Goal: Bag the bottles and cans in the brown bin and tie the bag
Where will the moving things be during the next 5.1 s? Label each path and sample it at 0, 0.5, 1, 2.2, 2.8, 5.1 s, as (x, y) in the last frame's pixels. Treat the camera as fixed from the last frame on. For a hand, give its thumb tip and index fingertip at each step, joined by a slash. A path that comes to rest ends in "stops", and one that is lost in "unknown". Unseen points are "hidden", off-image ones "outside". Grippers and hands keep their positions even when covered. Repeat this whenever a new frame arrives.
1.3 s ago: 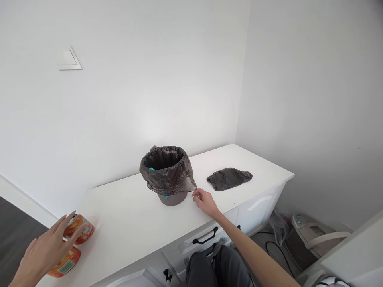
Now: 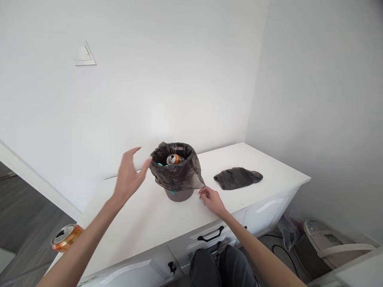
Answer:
orange drink can: (68, 238) (78, 242) (140, 155) (164, 157) (164, 157) hidden
left hand: (152, 160)/(143, 147) (83, 228)/(80, 222) (138, 158)/(127, 141) (142, 199)/(141, 197) (164, 164)/(159, 173) (117, 162)/(113, 161)
right hand: (203, 196)/(200, 195) (203, 197)/(200, 195) (203, 197)/(200, 195) (203, 197)/(200, 196) (203, 197)/(200, 195) (218, 146)/(230, 153)

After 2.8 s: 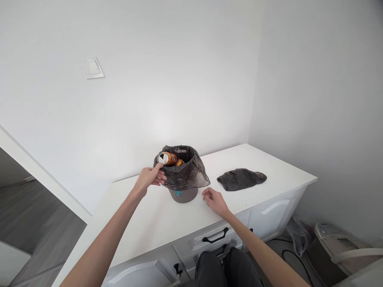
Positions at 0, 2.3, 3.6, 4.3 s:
left hand: (167, 165)/(164, 174) (125, 164)/(122, 163) (151, 169)/(159, 166) (136, 159)/(141, 167)
right hand: (206, 197)/(203, 196) (217, 147)/(229, 153) (192, 161)/(189, 154) (185, 143)/(188, 148)

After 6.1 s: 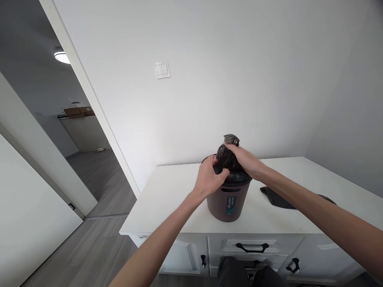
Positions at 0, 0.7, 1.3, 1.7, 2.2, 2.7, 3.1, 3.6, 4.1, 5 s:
black trash bag with contents: (228, 162) (232, 168) (233, 167) (233, 167) (225, 168) (225, 168) (222, 167) (226, 160) (265, 125) (269, 162)
brown plastic bin: (227, 195) (227, 195) (227, 195) (227, 195) (227, 195) (227, 195) (227, 195) (227, 195) (227, 185) (227, 184)
left hand: (224, 170)/(221, 164) (224, 158)/(225, 164) (233, 151)/(237, 163) (235, 154)/(235, 160) (226, 154)/(221, 148) (216, 151)/(214, 147) (217, 146)/(210, 143) (218, 168)/(212, 164) (235, 186)/(231, 180) (234, 187)/(230, 181)
right hand: (222, 143)/(218, 155) (239, 162)/(232, 163) (246, 156)/(241, 157) (244, 160)/(237, 161) (245, 169)/(240, 174) (250, 180)/(255, 187) (234, 170)/(235, 164) (224, 148)/(227, 151) (298, 110)/(296, 112) (261, 165)/(264, 168)

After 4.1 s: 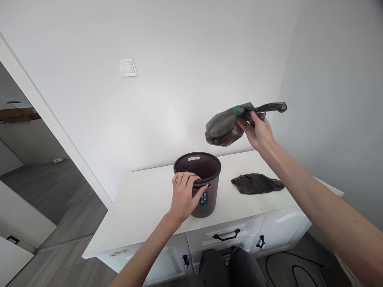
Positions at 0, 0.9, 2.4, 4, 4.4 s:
black trash bag with contents: (229, 126) (238, 158) stops
left hand: (204, 185)/(201, 180) (204, 186)/(201, 181) (203, 182)/(203, 174) outside (175, 270)/(175, 269)
right hand: (250, 113)/(249, 114) (231, 162)/(234, 164) (248, 186)/(246, 186) (253, 192)/(250, 191) (254, 192)/(251, 191)

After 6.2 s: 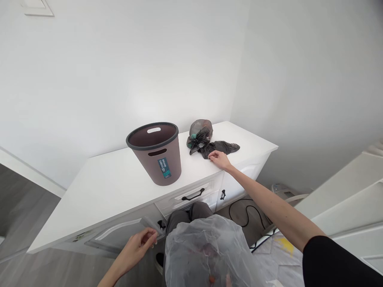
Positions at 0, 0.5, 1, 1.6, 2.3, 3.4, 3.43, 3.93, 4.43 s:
empty black trash bag: (220, 148) (216, 150) (217, 152) (220, 155) (200, 167) (190, 170) (191, 171) (178, 170) (185, 156)
left hand: (158, 233)/(159, 241) (158, 219)/(157, 226) (161, 218)/(162, 223) (163, 225)/(164, 228) (184, 173)/(172, 158) (196, 166)/(199, 154) (194, 165)/(197, 153) (191, 140)/(189, 138) (163, 143)/(166, 134)
right hand: (211, 157)/(209, 157) (217, 147)/(214, 145) (217, 157)/(215, 154) (221, 160)/(219, 158) (217, 154)/(218, 151) (195, 154)/(196, 155) (195, 154)/(196, 155) (195, 158)/(192, 130) (231, 121)/(222, 117)

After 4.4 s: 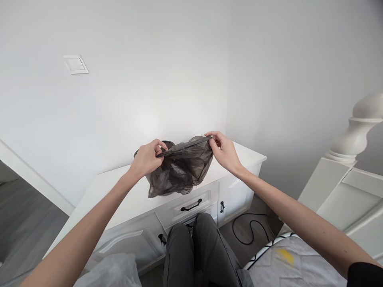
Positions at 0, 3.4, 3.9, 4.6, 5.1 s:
empty black trash bag: (180, 167) (158, 148) (150, 148) (152, 156) (154, 164)
right hand: (209, 140)/(204, 138) (172, 152)/(162, 140) (166, 150)/(158, 131) (173, 164)/(171, 150) (178, 167)/(175, 164)

